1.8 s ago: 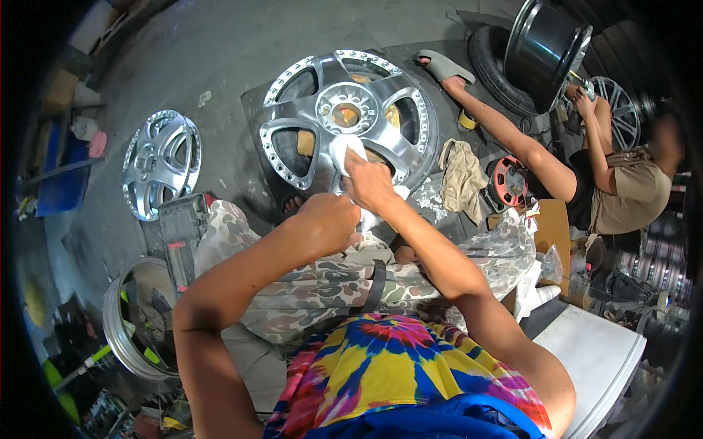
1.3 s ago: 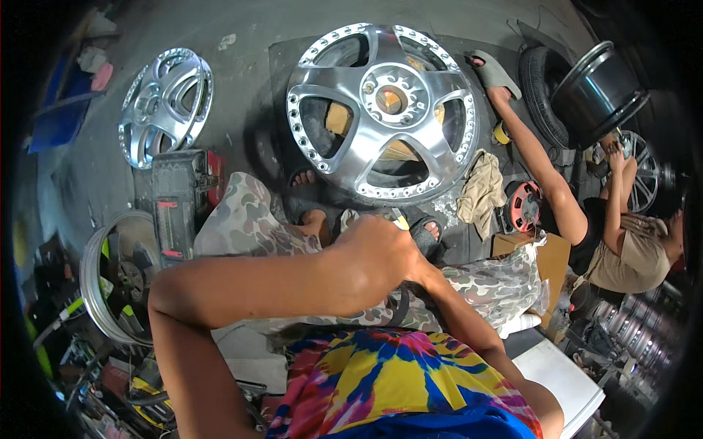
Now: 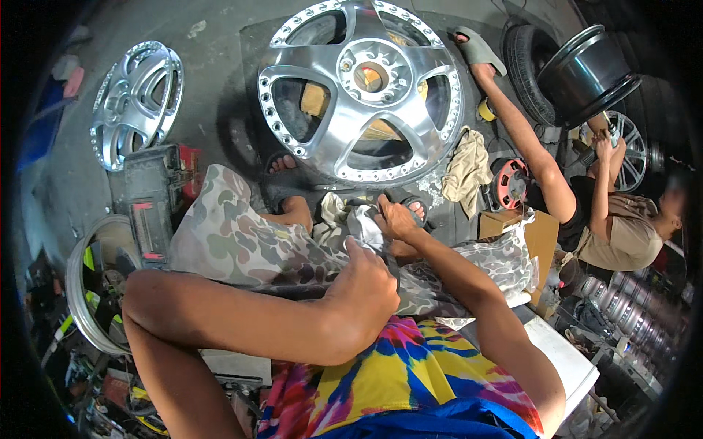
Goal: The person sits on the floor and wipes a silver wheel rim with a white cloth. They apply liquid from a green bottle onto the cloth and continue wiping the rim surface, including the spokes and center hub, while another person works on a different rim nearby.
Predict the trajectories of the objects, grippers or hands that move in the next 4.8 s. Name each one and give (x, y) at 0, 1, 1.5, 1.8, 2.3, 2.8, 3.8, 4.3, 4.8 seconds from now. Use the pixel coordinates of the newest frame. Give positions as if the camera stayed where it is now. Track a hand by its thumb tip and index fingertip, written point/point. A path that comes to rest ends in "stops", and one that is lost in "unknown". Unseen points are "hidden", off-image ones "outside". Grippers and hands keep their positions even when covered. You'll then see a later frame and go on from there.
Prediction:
white cloth: (366, 227) (366, 227) (366, 227) (366, 227) (366, 227) (366, 227) (366, 227) (370, 240) (364, 233)
small piece of sandpaper: hidden (334, 71) (338, 79) (339, 83) (338, 86) (339, 88) (427, 209) stops
left hand: (362, 302)/(357, 285) (368, 302)/(360, 281) (370, 302)/(360, 279) (370, 301)/(362, 279) (369, 302)/(362, 277) (367, 301)/(360, 279) (443, 438)/(466, 428) (398, 264)/(393, 244) (373, 219)/(363, 195)
right hand: (377, 216)/(384, 204) (357, 82)/(362, 81) (352, 88)/(360, 82) (353, 92)/(363, 84) (351, 96)/(364, 87) (351, 98)/(364, 91) (418, 194)/(426, 185) (354, 222)/(360, 215) (362, 224)/(359, 205)

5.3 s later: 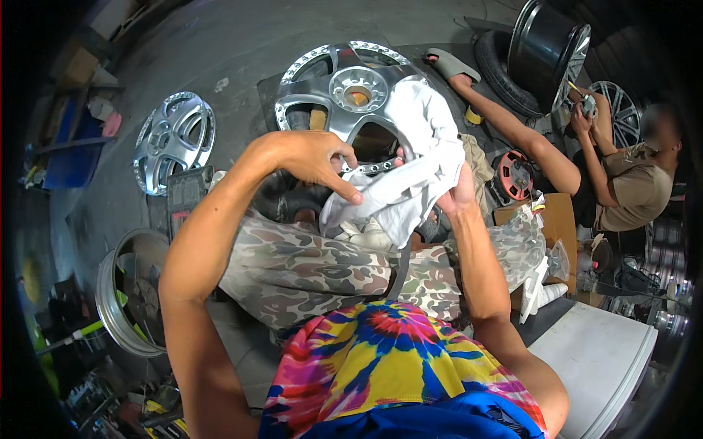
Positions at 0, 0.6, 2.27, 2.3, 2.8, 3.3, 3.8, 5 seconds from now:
white cloth: (415, 159) (359, 188) (378, 183) (377, 178) (389, 189) (384, 179) (345, 145) (460, 228)
left hand: (355, 200)/(344, 169) (378, 130)/(375, 149) (384, 176)/(384, 170) (378, 172)/(381, 165) (355, 119)/(342, 120) (314, 111)/(316, 105) (308, 52)/(350, 44) (290, 121)/(284, 121)
right hand: (453, 141)/(411, 133) (422, 167)/(408, 185) (394, 178)/(392, 155) (393, 179)/(391, 161) (460, 135)/(445, 138) (458, 132)/(459, 133) (321, 264)/(320, 244) (581, 226)/(534, 158)

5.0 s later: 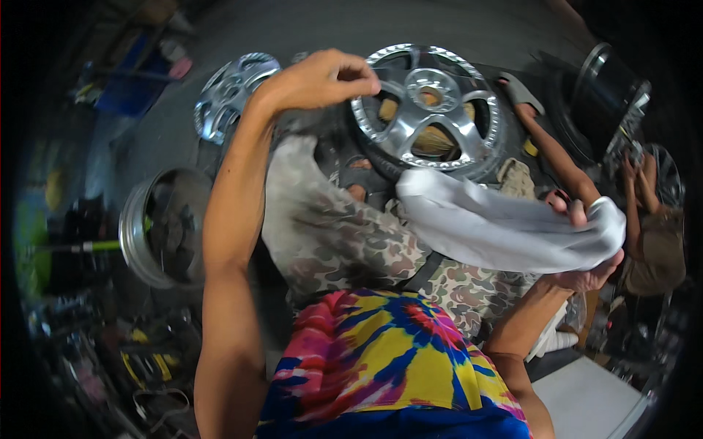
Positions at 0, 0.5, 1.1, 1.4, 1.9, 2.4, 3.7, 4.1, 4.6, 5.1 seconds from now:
white cloth: (505, 228) (442, 189) (353, 163) (356, 162) (358, 162) (358, 161) (456, 193) (446, 174) (436, 144) (433, 139)
green bottle: hidden (291, 181) (312, 181) (318, 176) (312, 172) (309, 169) hidden hidden (302, 147) (302, 147)
left hand: (375, 92)/(368, 92) (304, 197)/(293, 195) (323, 184)/(312, 170) (321, 190)/(316, 170) (309, 186)/(305, 168) (303, 180)/(302, 167) (279, 211)/(279, 210) (397, 157)/(395, 141) (404, 189)/(400, 166) (409, 191)/(403, 170)
right hand: (612, 255)/(581, 183) (437, 208)/(436, 180) (364, 173)/(356, 160) (363, 173)/(356, 163) (365, 179)/(361, 167) (365, 181)/(357, 165) (465, 190)/(458, 183) (455, 167)/(452, 149) (436, 145)/(432, 134) (433, 142)/(429, 130)

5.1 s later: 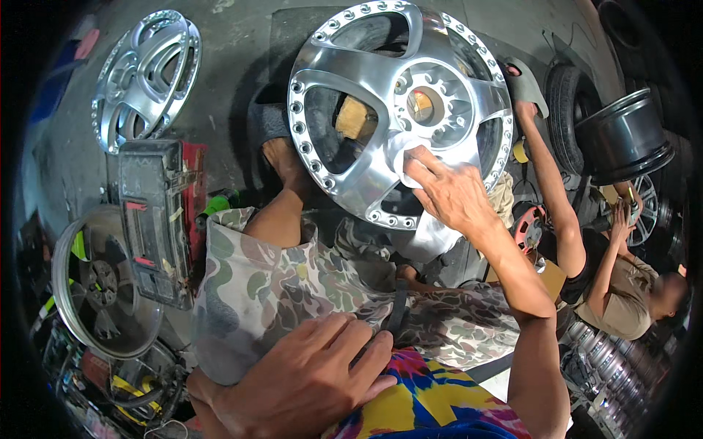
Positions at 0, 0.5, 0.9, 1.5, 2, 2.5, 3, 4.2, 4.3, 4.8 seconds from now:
white cloth: (417, 187) (414, 189) (417, 188) (418, 183) (416, 170) (409, 166) (411, 177) (410, 180) (414, 187) (409, 188)
right hand: (415, 188)/(413, 172) (413, 187)/(412, 173) (415, 189)/(413, 174) (415, 183)/(417, 165) (408, 174)/(412, 160) (398, 172)/(406, 163) (402, 179)/(410, 169) (402, 165)/(405, 152) (403, 172)/(409, 164) (399, 156)/(407, 154)

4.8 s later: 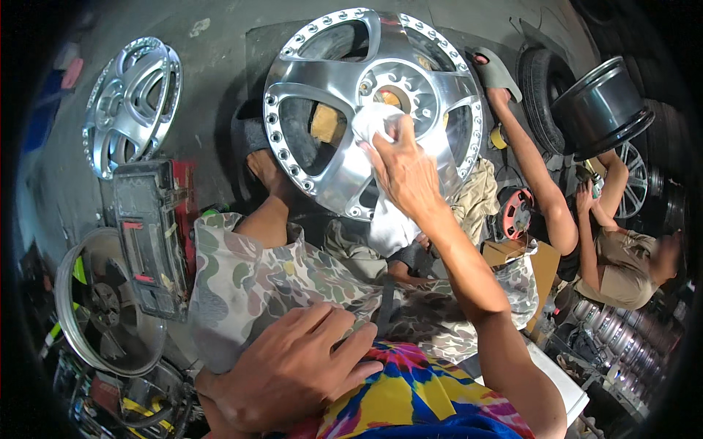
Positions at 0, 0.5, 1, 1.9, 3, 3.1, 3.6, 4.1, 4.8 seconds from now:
white cloth: (384, 181) (445, 197) (461, 200) (475, 209) (382, 327) (405, 330) (391, 329) (360, 347) (430, 213)
left hand: (372, 374)/(366, 336) (375, 364)/(374, 326) (371, 366)/(384, 324) (377, 371)/(384, 332) (353, 314)/(341, 308) (364, 331)/(349, 318) (295, 305)/(327, 254) (332, 335)/(374, 287) (369, 328)/(364, 314)
right hand: (371, 152)/(379, 149) (479, 177)/(460, 172) (505, 190)/(488, 171) (518, 207)/(503, 186) (433, 320)/(436, 319) (461, 323)/(458, 322) (377, 390)/(375, 384) (401, 363)/(400, 325) (418, 206)/(437, 186)

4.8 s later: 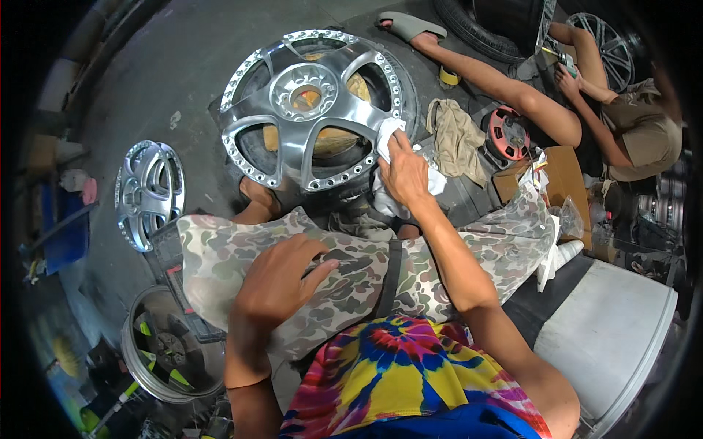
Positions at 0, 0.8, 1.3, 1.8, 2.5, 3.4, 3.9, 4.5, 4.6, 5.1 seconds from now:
white cloth: (393, 165) (385, 154) (384, 157) (382, 156) (406, 173) (455, 158) (322, 149) (308, 158) stops
left hand: (330, 265)/(321, 253) (316, 279)/(310, 264) (314, 276)/(309, 263) (317, 275)/(309, 262) (307, 261)/(300, 252) (267, 129)/(253, 98) (321, 191)/(298, 173) (280, 168)/(281, 155) (271, 162)/(273, 150) (231, 170)/(239, 167)
right hand: (379, 164)/(386, 139) (380, 155)/(388, 135) (381, 156)/(386, 136) (377, 161)/(383, 140) (421, 149)/(411, 140) (572, 141)/(513, 99) (314, 149)/(316, 132) (299, 136)/(285, 113) stops

